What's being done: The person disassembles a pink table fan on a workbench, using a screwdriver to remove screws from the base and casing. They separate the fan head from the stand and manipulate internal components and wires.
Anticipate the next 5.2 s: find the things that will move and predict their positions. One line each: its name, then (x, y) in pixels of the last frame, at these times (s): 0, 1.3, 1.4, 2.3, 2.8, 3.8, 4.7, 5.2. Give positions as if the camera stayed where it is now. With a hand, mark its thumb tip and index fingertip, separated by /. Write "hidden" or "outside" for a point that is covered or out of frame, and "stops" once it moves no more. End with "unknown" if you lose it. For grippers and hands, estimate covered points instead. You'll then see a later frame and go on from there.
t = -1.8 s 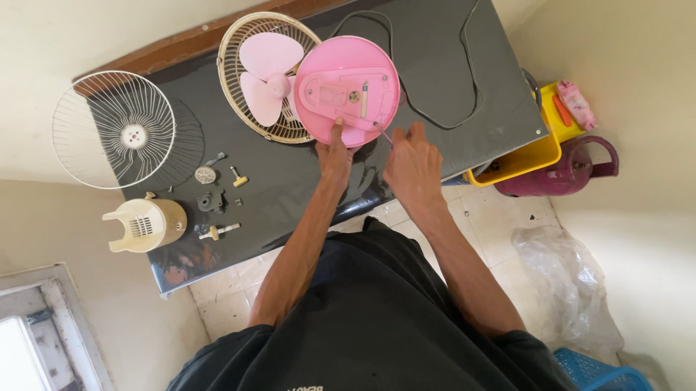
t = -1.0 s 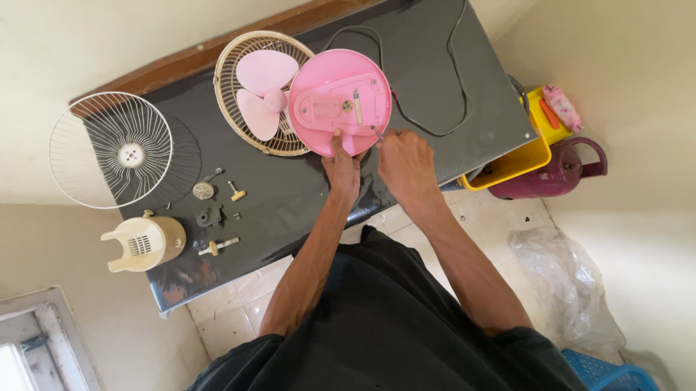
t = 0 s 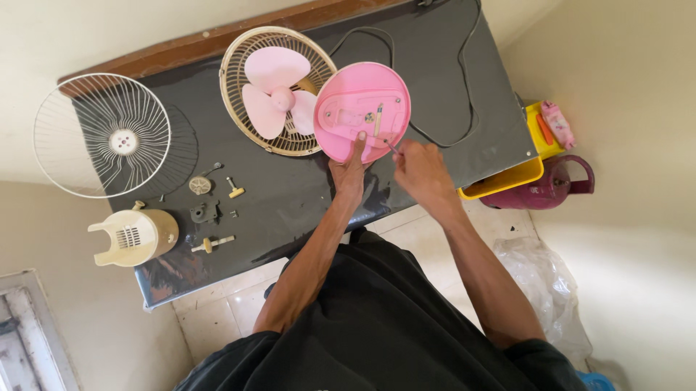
purple-handled screwdriver: (395, 151) (400, 155) (400, 156) (399, 156) (400, 159) (400, 155) (438, 140) (437, 143)
right hand: (398, 158)/(404, 159) (407, 164)/(410, 157) (404, 166)/(409, 163) (406, 169)/(412, 167) (400, 166)/(412, 166) (403, 165)/(415, 170) (436, 144)/(441, 138) (433, 146)/(437, 139)

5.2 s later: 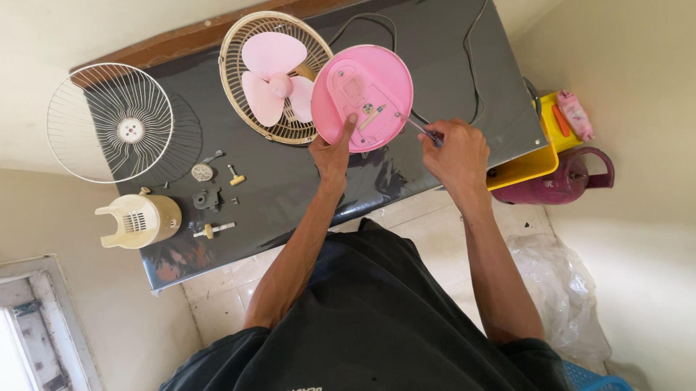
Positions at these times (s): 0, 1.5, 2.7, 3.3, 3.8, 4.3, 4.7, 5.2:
pink table fan with round base: (362, 98) (370, 102) (372, 102) (373, 104) (372, 104) (370, 96) (366, 101) (375, 85)
purple-handled screwdriver: (427, 134) (420, 135) (424, 139) (424, 142) (422, 139) (416, 137) (405, 143) (394, 143)
left hand: (353, 118)/(350, 120) (364, 122)/(356, 117) (366, 121)/(358, 118) (366, 124)/(358, 119) (364, 124)/(357, 119) (360, 127)/(358, 121) (351, 122)/(355, 115) (356, 113)/(359, 107)
right hand: (423, 136)/(428, 129) (419, 140)/(432, 145) (413, 145)/(435, 133) (420, 145)/(433, 141) (418, 146)/(432, 146) (420, 148)/(427, 138) (409, 153)/(415, 145) (397, 151)/(406, 149)

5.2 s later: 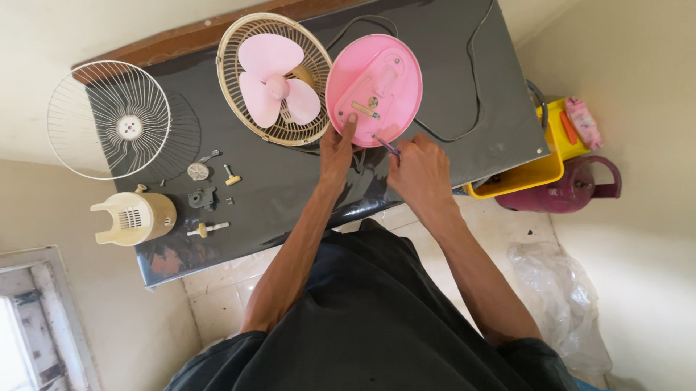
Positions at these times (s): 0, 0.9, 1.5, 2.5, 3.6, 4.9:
pink table fan with round base: (373, 90) (372, 108) (375, 110) (384, 102) (385, 98) (383, 104)
purple-handled screwdriver: (389, 149) (355, 147) (353, 149) (366, 146) (373, 143) (395, 149)
left hand: (352, 118)/(356, 111) (346, 109)/(349, 99) (349, 107)/(347, 109) (360, 108)/(359, 106) (363, 104)/(359, 104) (358, 120)/(347, 94)
right hand: (392, 157)/(401, 155) (367, 160)/(370, 157) (368, 173)/(371, 162) (378, 166)/(381, 158) (379, 147)/(382, 151) (399, 157)/(400, 152)

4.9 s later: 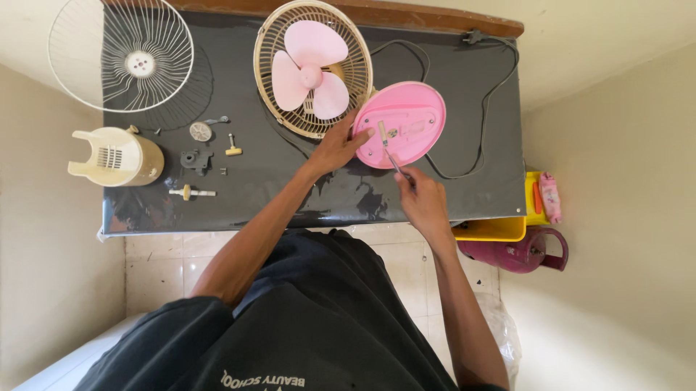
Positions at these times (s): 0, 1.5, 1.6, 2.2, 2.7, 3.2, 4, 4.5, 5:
pink table fan with round base: (399, 124) (377, 142) (374, 141) (391, 140) (392, 139) (391, 139) (393, 151) (395, 152) (397, 157)
purple-handled screwdriver: (398, 168) (415, 138) (410, 145) (394, 161) (397, 160) (397, 158) (398, 163) (405, 169) (404, 182)
left hand: (372, 131)/(368, 104) (349, 133)/(348, 116) (345, 136)/(345, 117) (356, 147)/(359, 119) (357, 148)/(357, 118) (357, 146)/(358, 117) (372, 154)/(372, 129) (376, 155)/(374, 133) (376, 159)/(374, 136)
right hand: (399, 177)/(400, 173) (411, 145)/(419, 126) (406, 149)/(412, 135) (391, 167)/(395, 146) (393, 166)/(397, 145) (394, 165)/(397, 145) (396, 179)/(407, 157) (403, 176)/(413, 172) (400, 183)/(411, 187)

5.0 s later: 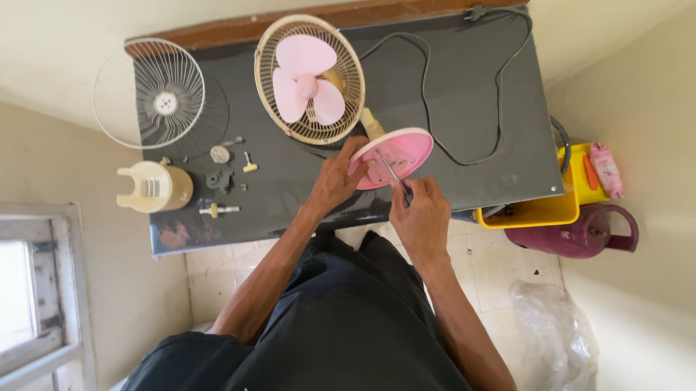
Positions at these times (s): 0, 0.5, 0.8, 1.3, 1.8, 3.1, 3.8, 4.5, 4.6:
pink table fan with round base: (391, 157) (383, 145) (376, 143) (378, 146) (375, 139) (379, 148) (377, 151) (386, 147) (384, 147)
purple-handled screwdriver: (398, 181) (371, 163) (353, 161) (350, 171) (349, 163) (367, 166) (381, 155) (379, 164) (379, 164)
left hand: (370, 162)/(365, 140) (358, 155)/(346, 135) (349, 160)/(339, 144) (351, 166)/(340, 148) (351, 161)/(335, 143) (353, 161)/(345, 140) (361, 147)/(361, 120) (361, 156)/(356, 130) (360, 155)/(354, 132)
right hand: (394, 183)/(405, 186) (372, 174)/(378, 170) (358, 179)/(365, 158) (350, 184)/(360, 175) (354, 177)/(361, 168) (367, 175)/(379, 174) (383, 171)/(395, 176) (378, 174)/(387, 170) (380, 174)/(387, 171)

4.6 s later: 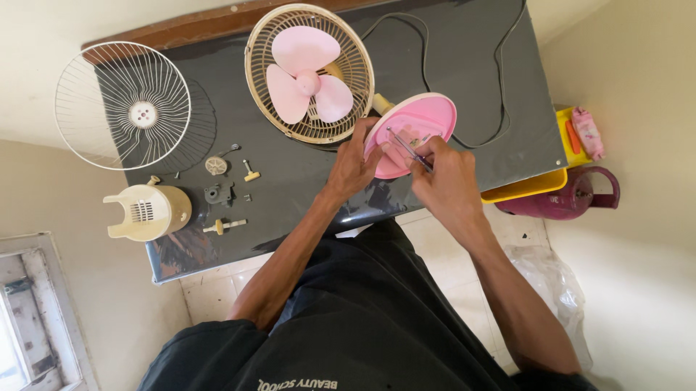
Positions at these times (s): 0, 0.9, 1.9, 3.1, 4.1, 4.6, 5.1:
pink table fan with round base: (410, 134) (405, 132) (405, 131) (407, 131) (389, 149) (404, 136) (404, 136)
purple-handled screwdriver: (412, 153) (399, 146) (399, 147) (397, 147) (436, 138) (425, 139) (416, 151)
left hand: (385, 144)/(377, 121) (382, 143)/(374, 122) (381, 143)/(373, 124) (382, 143)/(371, 123) (376, 139)/(371, 103) (367, 124)/(370, 109) (368, 126)/(373, 110)
right hand: (414, 162)/(421, 159) (408, 156)/(402, 162) (409, 156)/(396, 161) (405, 158)/(395, 163) (433, 149)/(429, 143) (424, 145)/(429, 123) (412, 156)/(416, 132)

